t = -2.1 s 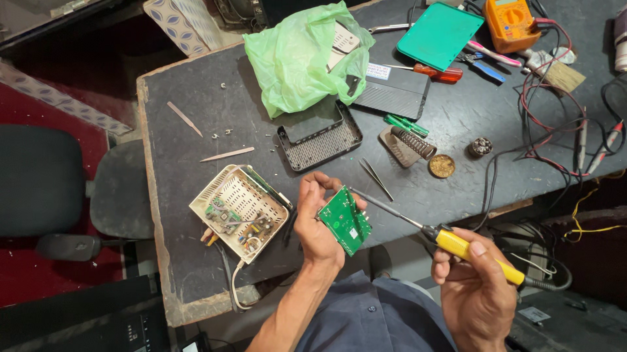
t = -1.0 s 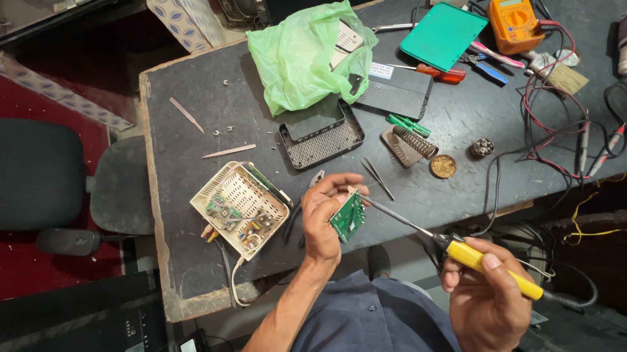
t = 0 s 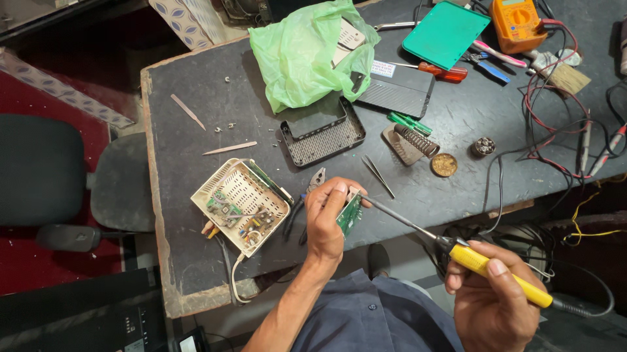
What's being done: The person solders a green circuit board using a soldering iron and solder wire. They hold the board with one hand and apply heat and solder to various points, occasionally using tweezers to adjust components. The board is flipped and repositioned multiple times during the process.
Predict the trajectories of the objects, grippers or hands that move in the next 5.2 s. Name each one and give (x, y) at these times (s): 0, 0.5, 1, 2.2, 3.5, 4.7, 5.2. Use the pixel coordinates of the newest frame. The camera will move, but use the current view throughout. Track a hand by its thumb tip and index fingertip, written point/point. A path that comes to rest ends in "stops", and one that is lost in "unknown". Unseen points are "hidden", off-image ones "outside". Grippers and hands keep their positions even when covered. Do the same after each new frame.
green circuit board: (350, 213) (349, 211) (349, 211) (355, 204) (299, 223) (291, 216) (307, 215)
yellow soldering iron: (466, 257) (464, 256) (465, 257) (470, 259) (446, 168) stops
dark pointed tweezers: (379, 177) (379, 177) (379, 177) (379, 177) (379, 177) (365, 179) (366, 209)
left hand: (341, 184)/(363, 195) (343, 186)/(361, 191) (345, 188)/(361, 192) (352, 190)/(359, 172) (283, 200)/(286, 170) (286, 220)/(296, 177) (309, 222)/(320, 199)
right hand: (501, 270)/(475, 254) (498, 269)/(472, 253) (500, 269)/(474, 251) (507, 276)/(481, 257) (456, 173)/(452, 161) (374, 191)/(371, 179) (388, 220)/(377, 200)

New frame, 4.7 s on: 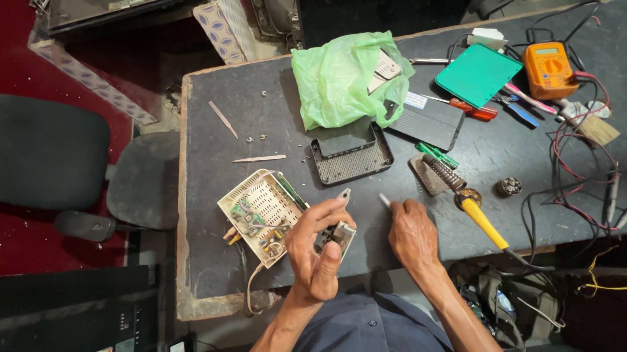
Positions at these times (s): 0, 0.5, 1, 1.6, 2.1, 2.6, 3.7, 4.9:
green circuit board: (335, 240) (351, 239) (356, 242) (302, 233) (328, 247) (368, 254) (344, 217) (340, 212)
dark pointed tweezers: (390, 205) (408, 241) (403, 244) (387, 227) (399, 233) stops
green-handled screwdriver: (442, 155) (442, 155) (442, 155) (442, 155) (442, 155) (463, 152) (449, 182) (415, 188)
left hand: (335, 244)/(338, 200) (358, 249)/(359, 224) (362, 257)/(364, 225) (282, 233)/(303, 208) (312, 246)/(324, 221) (358, 248)/(356, 228) (340, 211)/(352, 206) (336, 215)/(349, 204)
right hand: (397, 217)/(394, 206) (425, 253)/(415, 232) (419, 252)/(413, 237) (393, 235)/(390, 222) (471, 163)/(467, 156) (464, 154)/(461, 152) (424, 205)/(436, 180) (400, 212)/(409, 195)

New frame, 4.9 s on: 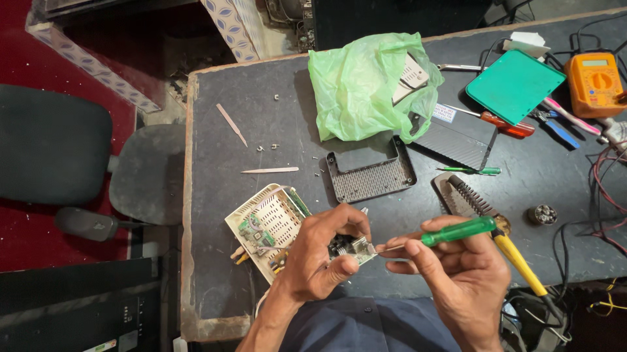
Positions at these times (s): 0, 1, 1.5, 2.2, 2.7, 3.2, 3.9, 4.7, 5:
green circuit board: (353, 250) (360, 244) (358, 243) (365, 247) (360, 266) (351, 267) stops
yellow soldering iron: (507, 247) (507, 247) (507, 247) (507, 247) (507, 247) (507, 247) (507, 247) (505, 272) (450, 306)
green-handled screwdriver: (443, 236) (430, 249) (425, 235) (392, 195) (381, 204) (368, 206) (358, 201) (355, 205) (356, 206)
left hand: (351, 267)/(362, 233) (366, 248)/(366, 230) (365, 243)/(364, 228) (357, 208)/(373, 212) (356, 224)/(368, 219) (368, 200)/(368, 184) (363, 195)/(361, 189) (359, 199)/(357, 192) (360, 201)/(358, 192)
right hand: (417, 244)/(427, 224) (406, 246)/(419, 236) (404, 237)/(414, 229) (387, 207)/(396, 194) (375, 218)/(381, 208) (363, 221)/(367, 210) (387, 250)/(392, 237) (519, 279)/(524, 276) (473, 312)/(469, 301)

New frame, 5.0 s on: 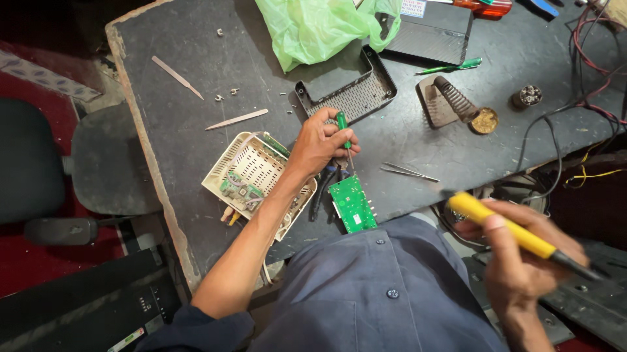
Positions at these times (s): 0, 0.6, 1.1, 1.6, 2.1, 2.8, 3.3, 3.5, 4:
green circuit board: (353, 204) (353, 204) (353, 204) (353, 204) (359, 201) (365, 200) (372, 194) (374, 191) (361, 189)
yellow soldering iron: (472, 209) (422, 209) (417, 202) (434, 199) (446, 186) (457, 177) (420, 141) (413, 139) (398, 140)
green-handled screwdriver: (346, 137) (347, 139) (347, 137) (335, 138) (343, 163) (356, 206) (353, 205) (346, 201) (331, 191)
left hand: (350, 131)/(345, 121) (351, 132)/(346, 120) (351, 131)/(345, 121) (341, 131)/(334, 122) (352, 194)/(337, 181) (363, 204)/(360, 204) (367, 199)/(365, 198) (369, 200)/(365, 196) (362, 197)/(354, 190)
right hand: (494, 211)/(487, 202) (436, 210)/(430, 201) (426, 201)/(423, 194) (447, 195)/(444, 189) (459, 186)/(457, 179) (475, 178)/(470, 174) (403, 187)/(416, 162) (391, 189)/(411, 161) (382, 191)/(398, 162)

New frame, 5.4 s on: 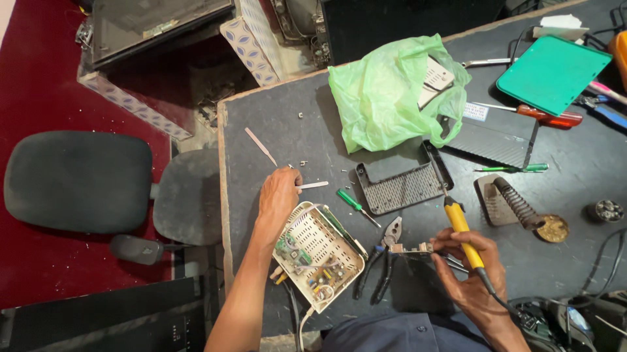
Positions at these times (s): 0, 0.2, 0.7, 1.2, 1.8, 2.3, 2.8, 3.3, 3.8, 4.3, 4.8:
yellow soldering iron: (458, 218) (457, 216) (455, 216) (456, 221) (454, 223) (451, 223) (447, 224) (445, 225) (437, 225) (432, 224) (426, 223)
flat silver tweezers: (306, 186) (305, 181) (357, 203) (392, 233) (377, 228) (377, 230) (378, 235) (379, 239) (366, 240) (363, 240) (370, 246)
left hand: (296, 187)/(296, 183) (292, 187)/(295, 183) (366, 215)/(366, 206) (409, 248)/(395, 229) (404, 244)/(379, 221) (404, 247)/(380, 222) (408, 248)/(380, 227) (409, 251)/(381, 232) (394, 250)/(365, 232) (391, 248)/(363, 233) (394, 251)/(371, 238)
right hand: (433, 259)/(456, 234) (433, 258)/(456, 234) (430, 256)/(451, 233) (432, 261)/(455, 240) (431, 261)/(453, 242) (427, 262)/(449, 242) (424, 262)/(447, 243) (423, 263)/(443, 245) (421, 265)/(431, 242) (417, 263)/(427, 241) (415, 260)/(423, 240)

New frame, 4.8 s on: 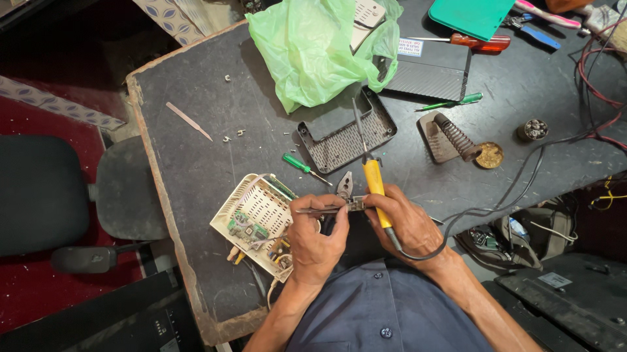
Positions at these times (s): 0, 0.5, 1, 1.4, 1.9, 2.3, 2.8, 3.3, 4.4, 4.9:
green circuit board: (353, 204) (354, 201) (377, 173) (446, 148) (485, 149) (479, 151) (465, 149) (426, 176) (427, 184) (434, 194)
yellow soldering iron: (373, 176) (373, 175) (415, 136) (534, 103) (578, 106) (556, 106) (535, 106) (471, 132) (458, 136) (449, 136)
dark pointed tweezers: (408, 207) (408, 207) (408, 207) (408, 207) (440, 205) (419, 190) (387, 167) (398, 171) (407, 192) (402, 196)
flat silver tweezers: (319, 210) (330, 215) (255, 132) (266, 132) (280, 133) stops
left hand: (346, 210)/(321, 202) (350, 211)/(328, 208) (269, 158)/(254, 131) (272, 149)/(262, 129) (421, 218)/(425, 212) (426, 210)/(433, 202) (391, 181)/(383, 168) (408, 186)/(398, 173) (402, 202)/(417, 189) (396, 207)/(413, 198)
right hand: (368, 215)/(371, 194) (367, 214)/(370, 192) (394, 180)/(411, 157) (470, 155)/(534, 131) (508, 159)/(581, 127) (497, 160)/(562, 126) (482, 164)/(540, 128) (442, 187)/(482, 161) (440, 193)/(470, 159) (445, 199)/(464, 155)

